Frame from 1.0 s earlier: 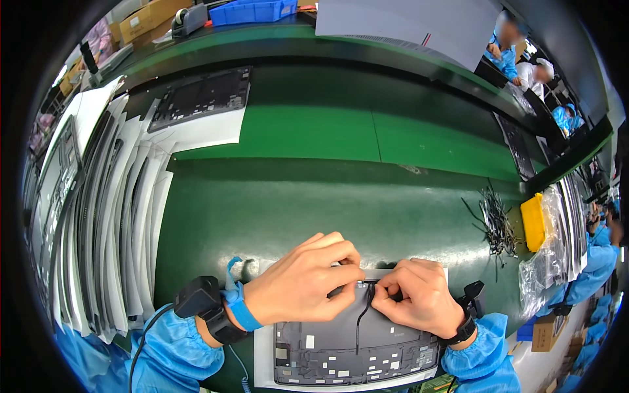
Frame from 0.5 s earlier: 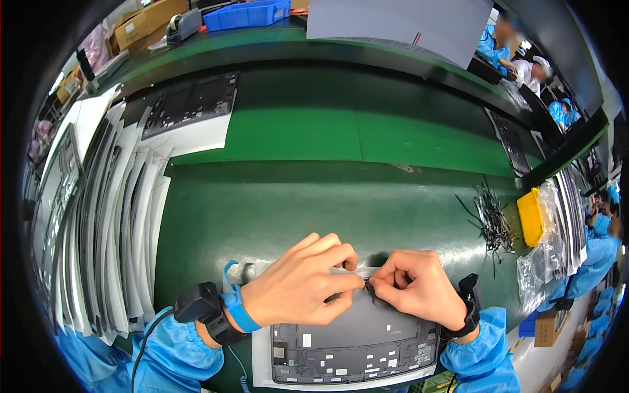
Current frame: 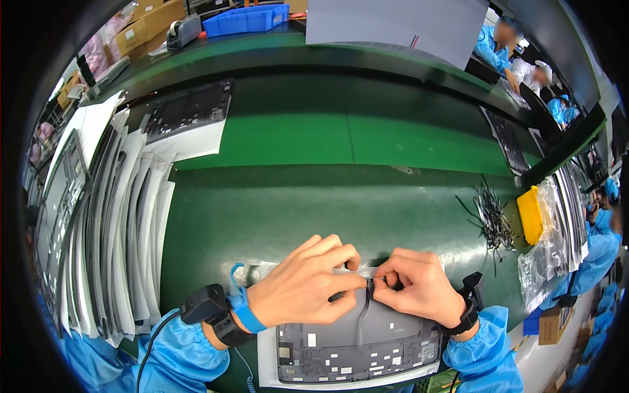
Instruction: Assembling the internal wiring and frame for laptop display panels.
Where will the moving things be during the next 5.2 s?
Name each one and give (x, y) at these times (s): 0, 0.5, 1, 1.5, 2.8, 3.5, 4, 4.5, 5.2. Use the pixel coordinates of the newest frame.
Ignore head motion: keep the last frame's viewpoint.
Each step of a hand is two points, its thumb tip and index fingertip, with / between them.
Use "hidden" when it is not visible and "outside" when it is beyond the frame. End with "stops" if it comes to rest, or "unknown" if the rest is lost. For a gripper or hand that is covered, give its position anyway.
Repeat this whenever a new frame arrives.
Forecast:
dark gray panel frame on white sheet: (358, 330) (358, 330) (358, 330) (358, 330) (358, 330) (358, 330) (356, 321) (278, 138) (260, 110)
left hand: (347, 292)/(358, 287) (355, 286)/(354, 280) (355, 286)/(350, 282) (361, 285)/(362, 280) (353, 293)/(358, 283) (355, 290)/(357, 283) (324, 273)/(309, 265) (248, 107)/(243, 104) (372, 144)/(367, 146)
right hand: (378, 285)/(380, 279) (377, 283)/(381, 280) (376, 283)/(380, 279) (386, 259)/(389, 257) (381, 270)/(383, 268) (373, 280)/(386, 282) (405, 245)/(409, 246) (392, 245)/(393, 243) (362, 257)/(364, 261)

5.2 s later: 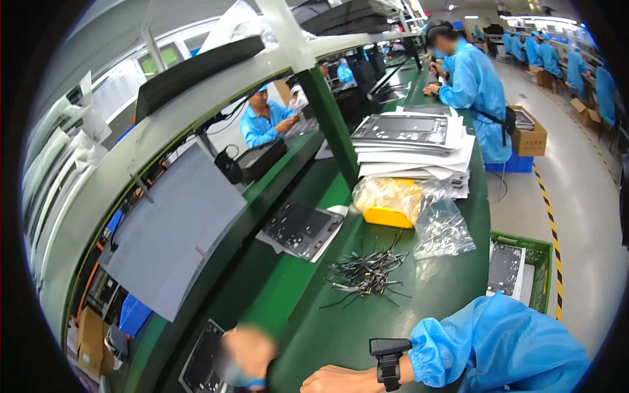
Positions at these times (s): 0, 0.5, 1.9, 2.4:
dark gray panel frame on white sheet: (300, 229) (297, 235) outside outside
left hand: (257, 335)/(258, 339) (281, 252)/(270, 261) outside outside
right hand: outside outside (344, 300)/(338, 286) (370, 290)/(363, 283)

